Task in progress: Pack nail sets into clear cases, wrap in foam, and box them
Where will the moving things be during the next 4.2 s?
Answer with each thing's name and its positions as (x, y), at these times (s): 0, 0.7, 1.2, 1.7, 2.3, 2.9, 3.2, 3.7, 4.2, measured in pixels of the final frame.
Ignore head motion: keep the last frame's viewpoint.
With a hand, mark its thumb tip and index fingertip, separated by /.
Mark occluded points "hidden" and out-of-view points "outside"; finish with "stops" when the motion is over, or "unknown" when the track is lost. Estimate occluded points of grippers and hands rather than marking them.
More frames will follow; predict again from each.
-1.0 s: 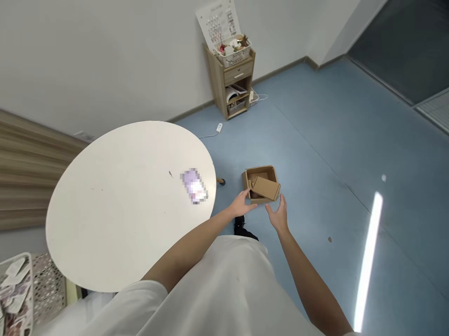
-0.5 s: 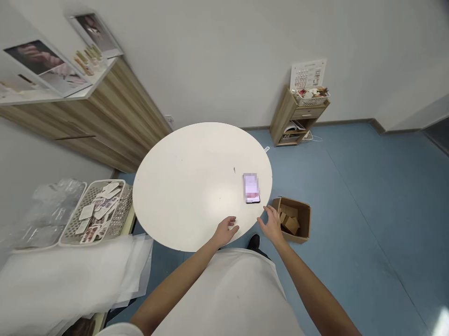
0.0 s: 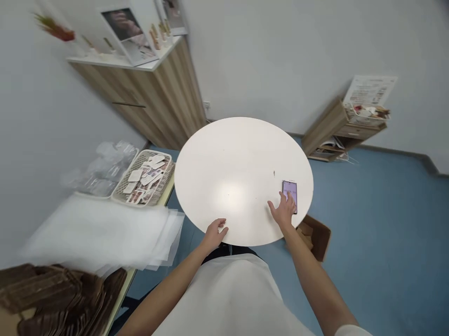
white card of dark press-on nails: hidden hidden (130, 175) (135, 176) (189, 187) (231, 201) (230, 201) (226, 201) (213, 195)
left hand: (227, 227)/(227, 221) (153, 208)/(150, 204) (130, 180)/(128, 181) (135, 181)/(130, 180) (181, 194)/(184, 185) (226, 202)/(226, 209) (225, 201)/(225, 208) (220, 203)/(222, 199) (208, 204)/(208, 194)
right hand: (270, 201)/(279, 192) (170, 198)/(165, 190) (137, 183)/(137, 175) (139, 183)/(141, 174) (198, 191)/(195, 180) (241, 201)/(239, 207) (240, 202)/(240, 210) (233, 204)/(233, 201) (219, 195)/(222, 192)

